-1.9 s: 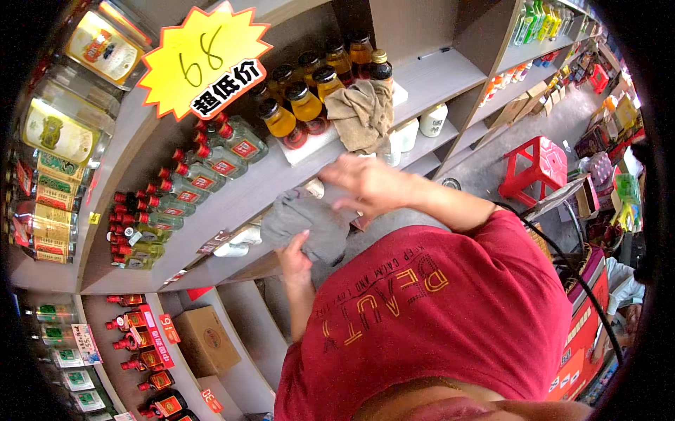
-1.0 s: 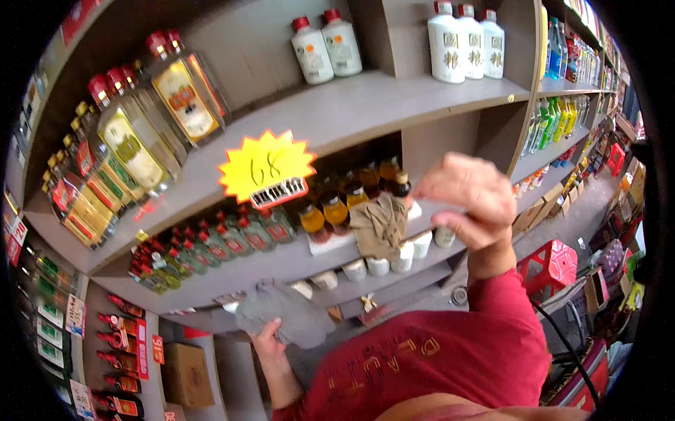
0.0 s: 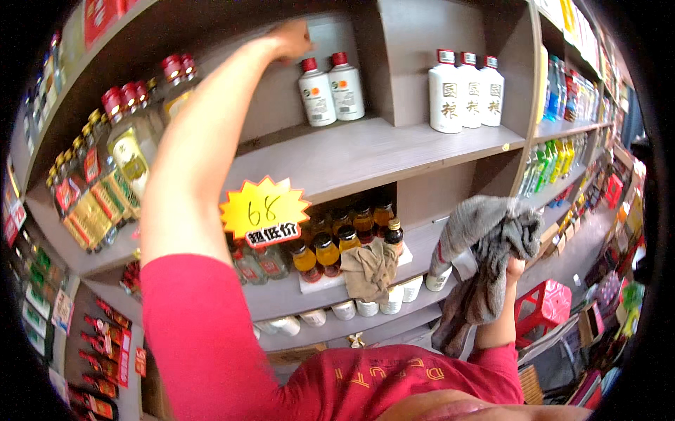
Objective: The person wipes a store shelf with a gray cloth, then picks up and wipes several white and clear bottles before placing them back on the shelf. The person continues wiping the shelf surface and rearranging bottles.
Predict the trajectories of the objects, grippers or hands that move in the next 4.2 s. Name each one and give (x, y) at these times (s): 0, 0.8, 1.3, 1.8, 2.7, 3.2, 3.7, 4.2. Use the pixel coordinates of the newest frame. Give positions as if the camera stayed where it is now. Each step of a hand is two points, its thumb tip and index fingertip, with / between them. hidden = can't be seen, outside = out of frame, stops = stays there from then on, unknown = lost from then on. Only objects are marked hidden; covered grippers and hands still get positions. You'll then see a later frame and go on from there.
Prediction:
gray cloth: (485, 250) (449, 284) (436, 321) (445, 327) (475, 275) (476, 263) (482, 262) (473, 271)
white bottle with red cap: (316, 95) (290, 66) (443, 276) (429, 272) (441, 315) (453, 311) (445, 296) (431, 303)
left hand: (319, 46)/(308, 45) (269, 12)/(268, 5) (459, 251)/(466, 241) (456, 307)/(444, 276) (457, 328)/(461, 303) (454, 315)/(470, 317) (452, 323)/(442, 289) (451, 322)/(447, 305)
right hand: (497, 261)/(506, 214) (460, 259)/(444, 249) (452, 273)/(419, 272) (458, 288)/(440, 286) (476, 297)/(470, 271) (491, 286)/(481, 248) (477, 279)/(475, 255) (463, 287)/(463, 266)

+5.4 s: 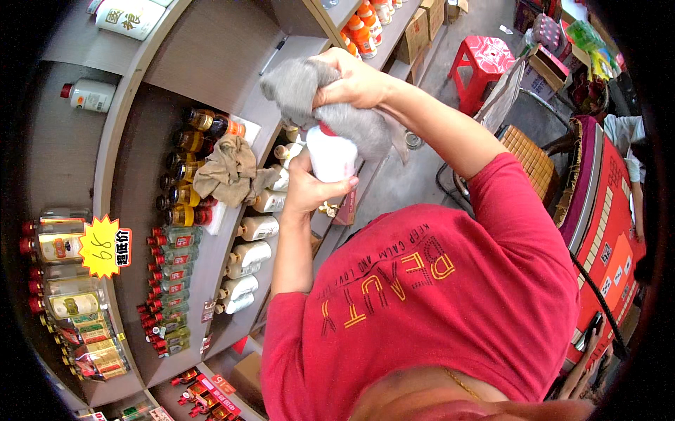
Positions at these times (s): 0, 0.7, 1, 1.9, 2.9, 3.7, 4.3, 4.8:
gray cloth: (311, 98) (317, 124) (86, 73) (113, 159) hidden hidden (120, 105) (120, 105)
tan cloth: (228, 171) (228, 171) (228, 171) (228, 171) (228, 171) (83, 215) (107, 172) (98, 168)
white bottle with red cap: (331, 155) (278, 153) (292, 181) (277, 188) (278, 216) (257, 262) (238, 258) (240, 257)
white bottle with red cap: (91, 95) (91, 95) (91, 95) (91, 95) (91, 95) (91, 95) (91, 95) (98, 82)
left hand: (354, 182)/(339, 152) (298, 165)/(287, 148) (306, 192)/(302, 174) (291, 203)/(288, 185) (291, 227)/(285, 210) (273, 268)/(263, 256) (252, 268)/(246, 254) (254, 267)/(248, 254)

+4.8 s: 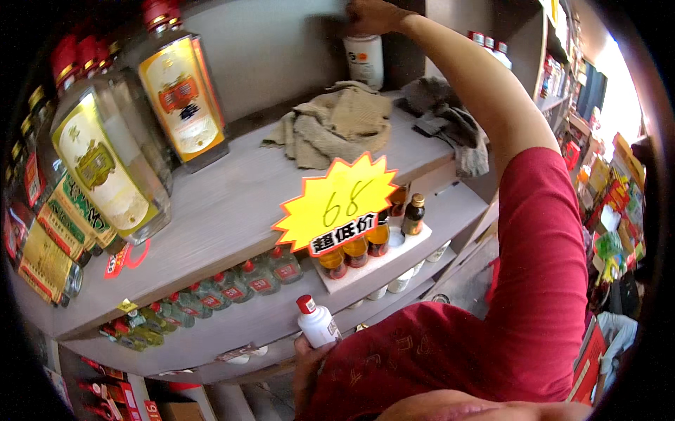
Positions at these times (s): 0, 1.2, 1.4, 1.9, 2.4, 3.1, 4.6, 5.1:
tan cloth: (335, 124) (335, 124) (335, 124) (335, 124) (320, 130) (337, 88) (240, 52) (290, 99)
white bottle with red cap: (317, 324) (327, 330) (337, 333) (350, 332) (337, 328) (324, 324) stops
white bottle with red cap: (364, 57) (512, 87) (513, 81) stops
left hand: (333, 343)/(326, 327) (339, 340)/(327, 324) (349, 341)/(338, 327) (364, 345)/(355, 331) (352, 339)/(341, 325) (340, 342)/(331, 327) stops
right hand: (350, 25)/(358, 18) (503, 50)/(515, 56) (519, 42)/(526, 50) (450, 110)/(436, 73) (338, 115)/(311, 114) (346, 87)/(332, 84) (235, 37)/(222, 31) (274, 84)/(259, 97)

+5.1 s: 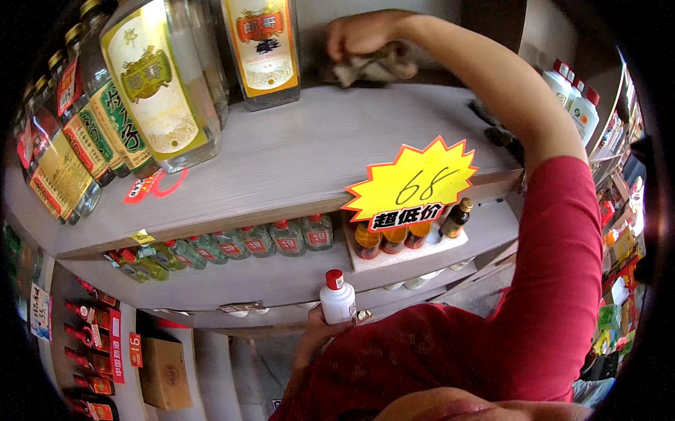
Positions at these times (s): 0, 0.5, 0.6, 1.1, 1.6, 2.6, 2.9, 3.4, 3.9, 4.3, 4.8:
tan cloth: (371, 66) (366, 80) (369, 81) (492, 52) (350, 75) (600, 281) (500, 42) (398, 69) (358, 72) (348, 81) (337, 79)
white bottle with red cap: (337, 299) (336, 299) (335, 298) (335, 302) (335, 299) (337, 303) (328, 304) (304, 302) (296, 300) stops
left hand: (351, 322)/(345, 305) (348, 324)/(344, 306) (348, 323)/(344, 305) (345, 320)/(342, 301) (344, 316)/(341, 297) (340, 323)/(345, 300) (334, 327)/(333, 298) (318, 325)/(303, 296) (314, 324)/(298, 296) stops
right hand: (359, 47)/(338, 56) (357, 67)/(336, 67) (358, 72)/(340, 72) (464, 32)/(441, 23) (344, 63)/(326, 59) (615, 237)/(602, 208) (535, 16)/(522, 1) (408, 85)/(421, 73) (335, 72)/(340, 65) (313, 79)/(309, 72) (302, 84)/(299, 76)

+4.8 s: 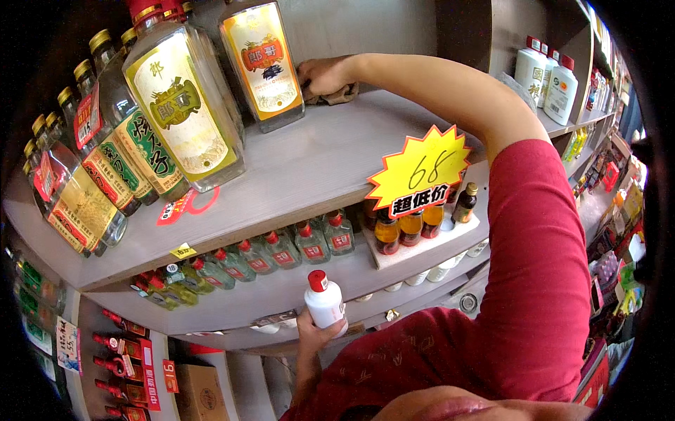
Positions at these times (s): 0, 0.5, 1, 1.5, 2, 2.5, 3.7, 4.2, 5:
tan cloth: (332, 94) (355, 120) (319, 81) (420, 66) (392, 30) outside (420, 61) (380, 76) (508, 113)
white bottle with red cap: (325, 303) (327, 303) (327, 305) (319, 303) (319, 301) (312, 296) (317, 301) stops
left hand: (343, 321)/(329, 300) (344, 320)/(329, 299) (344, 320)/(329, 299) (337, 320)/(325, 300) (336, 318)/(324, 299) (326, 311)/(318, 299) (333, 317)/(323, 298) stops
right hand: (302, 102)/(297, 96) (370, 111)/(347, 107) (326, 99)/(313, 91) (432, 72)/(427, 70) (396, 18)/(389, 13) outside (423, 46)/(419, 41) (372, 80)/(375, 73) (513, 39)/(500, 37)

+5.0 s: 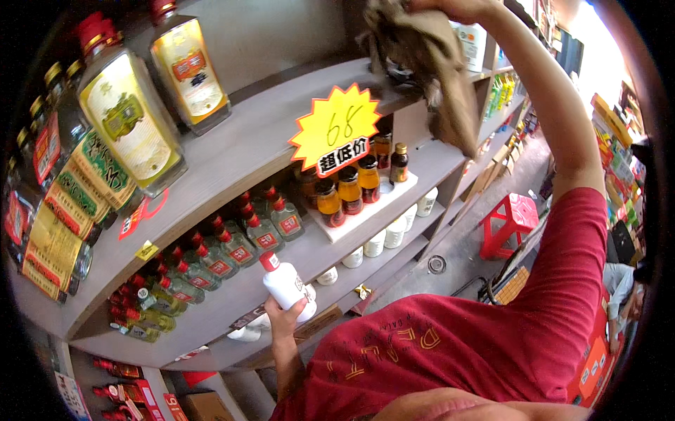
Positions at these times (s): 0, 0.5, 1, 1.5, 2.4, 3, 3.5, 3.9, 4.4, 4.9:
tan cloth: (427, 68) (306, 65) (267, 86) (308, 55) (213, 183) (280, 313) (385, 260) (442, 170) (433, 166) (490, 178)
white bottle with red cap: (287, 287) (294, 282) (290, 285) (293, 283) (291, 282) (292, 351) (275, 350) (313, 306) (361, 273) outside
left hand: (306, 295)/(294, 275) (311, 296)/(299, 278) (310, 298)/(297, 279) (312, 297)/(300, 280) (309, 293)/(298, 277) (284, 346)/(271, 334) (291, 360)/(270, 336) (336, 322)/(314, 299) (398, 309)/(356, 243) outside
right hand: (424, 5)/(411, 5) (309, 68)/(321, 59) (285, 65)/(274, 58) (313, 53)/(307, 50) (223, 183)/(233, 161) (332, 309)/(306, 299) (412, 259)/(383, 248) (446, 172)/(441, 156) (438, 169)/(443, 149) (467, 128)/(472, 118)

